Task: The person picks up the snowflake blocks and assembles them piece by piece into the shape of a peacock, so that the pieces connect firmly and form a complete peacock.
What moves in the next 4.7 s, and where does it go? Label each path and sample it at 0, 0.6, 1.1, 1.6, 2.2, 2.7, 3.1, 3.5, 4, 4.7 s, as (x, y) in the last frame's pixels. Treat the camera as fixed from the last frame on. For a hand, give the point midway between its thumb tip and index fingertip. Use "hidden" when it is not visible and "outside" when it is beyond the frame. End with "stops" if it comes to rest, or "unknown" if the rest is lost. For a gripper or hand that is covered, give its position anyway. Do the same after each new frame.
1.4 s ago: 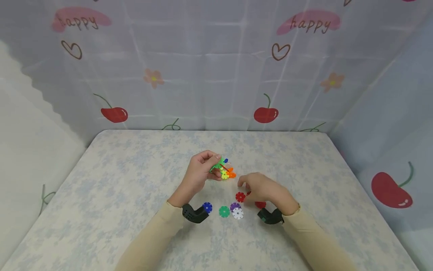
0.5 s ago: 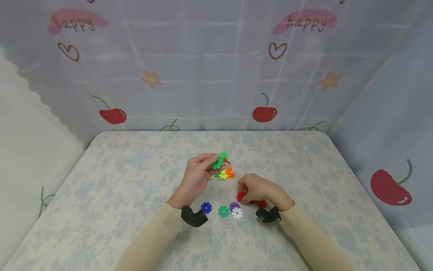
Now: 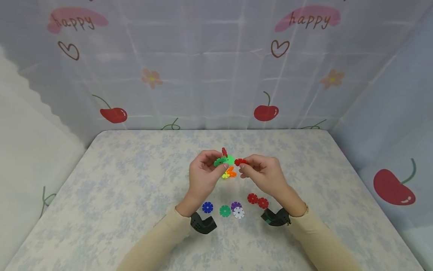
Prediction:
small green and red snowflake assembly: (226, 160) (227, 162) (228, 169) (216, 168) (213, 167) (222, 177) (225, 181) (225, 182) (227, 181) (222, 174)
red snowflake block: (240, 162) (237, 167) (238, 169) (231, 167) (214, 151) (228, 161) (229, 166) (229, 167) (229, 164) (221, 158)
white snowflake block: (238, 212) (238, 212) (238, 212) (238, 212) (238, 213) (239, 164) (238, 169) (237, 170) (237, 168) (230, 156)
left hand: (226, 161) (226, 161) (229, 167) (230, 165) (215, 154) (226, 164) (228, 171) (230, 172) (230, 170) (222, 159)
right hand: (242, 167) (239, 172) (237, 174) (236, 174) (244, 210) (244, 169) (240, 172) (239, 172) (239, 169) (228, 175)

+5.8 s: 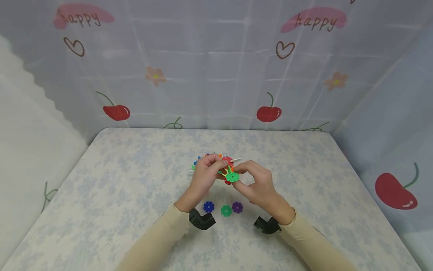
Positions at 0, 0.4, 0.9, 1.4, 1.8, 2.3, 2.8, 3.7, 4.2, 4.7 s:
small green and red snowflake assembly: (231, 176) (241, 172) (244, 173) (262, 172) (259, 177) stops
red snowflake block: (228, 162) (228, 164) (229, 165) (253, 170) (252, 172) stops
white snowflake block: (236, 160) (232, 157) (232, 158) (242, 161) (249, 164) (258, 167) stops
teal green snowflake block: (227, 211) (227, 211) (227, 211) (227, 211) (228, 208) (234, 178) (231, 173) (232, 173) (229, 169) (228, 165)
red snowflake block: (254, 199) (254, 199) (254, 199) (254, 199) (254, 199) (251, 199) (248, 191) (241, 173) (237, 166) (235, 162)
left hand: (226, 166) (226, 170) (229, 173) (231, 204) (227, 209) (237, 178) (234, 170) (234, 169) (231, 164) (230, 162)
right hand: (235, 173) (239, 171) (240, 172) (261, 172) (259, 184) (258, 202) unknown

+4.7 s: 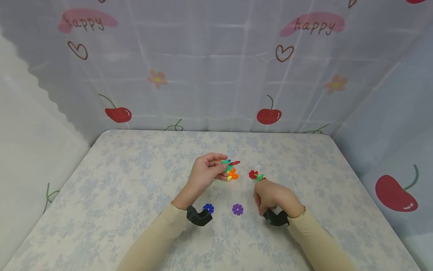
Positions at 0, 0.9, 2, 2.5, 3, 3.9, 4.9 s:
teal green snowflake block: (227, 166) (230, 169) (233, 170) (241, 157) (240, 158) (238, 163) (248, 161)
red snowflake block: (235, 163) (234, 159) (237, 162) (245, 151) (244, 150) (245, 155) (256, 155)
red snowflake block: hidden (239, 172) (240, 173) (249, 161) (249, 161) (246, 166) (256, 168)
purple snowflake block: (237, 209) (237, 209) (237, 209) (238, 210) (234, 173) (230, 162) (239, 159)
left hand: (229, 163) (229, 166) (233, 166) (243, 198) (235, 177) (232, 166) (222, 184)
right hand: (262, 211) (240, 176) (238, 176) (248, 165) (248, 165) (246, 166) (257, 158)

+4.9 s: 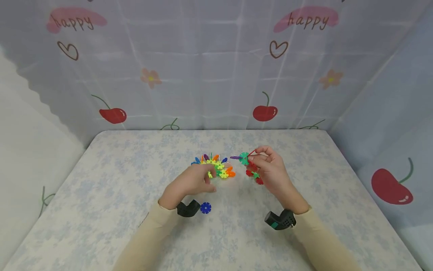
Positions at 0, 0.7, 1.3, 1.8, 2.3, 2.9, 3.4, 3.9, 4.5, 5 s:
teal green snowflake block: (244, 159) (248, 156) (249, 154) (247, 159) (232, 171) (237, 171) (235, 174) (237, 169) (240, 163) (236, 172)
red snowflake block: (252, 166) (256, 163) (255, 161) (252, 166) (232, 180) (237, 179) (234, 181) (232, 180) (238, 171) (235, 179)
purple snowflake block: (235, 157) (240, 153) (240, 152) (243, 153) (231, 162) (237, 165) (234, 169) (232, 168) (242, 157) (235, 164)
dark blue snowflake block: (206, 208) (208, 209) (218, 207) (226, 169) (222, 163) (225, 165) (226, 168) (226, 168) (233, 155) (227, 164)
left hand: (219, 183) (210, 204) (218, 207) (233, 174) (230, 166) (228, 164) (227, 165) (227, 163) (202, 152) (199, 160)
right hand: (253, 156) (254, 149) (256, 147) (251, 154) (235, 168) (242, 166) (238, 170) (236, 170) (245, 160) (239, 167)

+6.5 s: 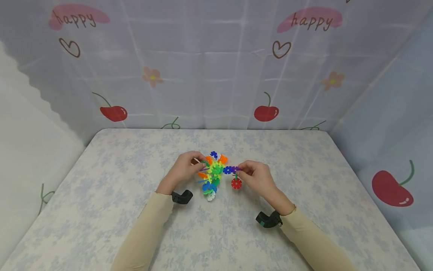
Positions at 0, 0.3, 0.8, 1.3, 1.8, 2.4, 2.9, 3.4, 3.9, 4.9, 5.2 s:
small green and red snowflake assembly: (259, 176) (259, 176) (259, 176) (259, 176) (259, 176) (259, 176) (259, 176) hidden hidden (249, 167) (240, 164)
teal green snowflake block: (236, 176) (233, 178) (234, 179) (233, 178) hidden hidden hidden hidden (271, 168) (286, 164) (284, 165)
red snowflake block: (236, 184) (232, 184) (234, 185) (232, 184) (229, 184) (230, 185) (233, 193) (240, 188) (269, 174) (283, 170) (280, 172)
dark blue snowflake block: (228, 170) (226, 172) (227, 173) (226, 172) (224, 172) (224, 173) (229, 180) hidden hidden hidden hidden
multicolored snowflake peacock tail: (213, 175) (214, 174) (215, 174) (214, 174) (213, 174) (214, 175) (221, 182) (233, 178) (264, 160) (280, 154) (275, 156)
left hand: (208, 166) (214, 163) (216, 162) (217, 165) (216, 163) (216, 165) (225, 171) (230, 166) (238, 164) (254, 168) (240, 163)
right hand: (238, 173) (237, 176) (237, 175) (236, 175) (235, 175) (237, 174) (231, 177) (238, 175) (268, 158) (285, 152) (282, 154)

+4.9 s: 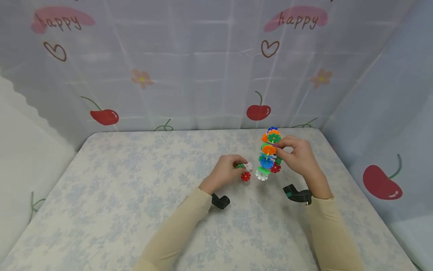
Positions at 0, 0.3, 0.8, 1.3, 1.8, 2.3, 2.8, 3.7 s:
small green and red snowflake assembly: (240, 166) (231, 164) (221, 162) (220, 164) (224, 167) (228, 165) (231, 172) (217, 184)
red snowflake block: (246, 176) (236, 171) (229, 157) (226, 154) (229, 158) (229, 156) (228, 158) (218, 172)
white snowflake block: (248, 167) (243, 164) (227, 151) (220, 154) (227, 157) (231, 156) (235, 161) (225, 174)
teal green snowflake block: (278, 161) (276, 163) (271, 164) (269, 166) (264, 169) (253, 171) (255, 172) hidden
red snowflake block: (275, 168) (272, 170) (269, 171) (267, 172) (261, 176) (251, 179) (251, 178) (253, 181)
multicolored snowflake peacock tail: (269, 154) (265, 155) (261, 158) (258, 159) (251, 163) (243, 165) (244, 163) (243, 171)
left hand: (247, 167) (233, 162) (220, 158) (219, 154) (224, 156) (228, 157) (230, 158) (222, 174)
right hand: (276, 150) (274, 152) (268, 154) (265, 155) (258, 159) (250, 161) (252, 161) (249, 166)

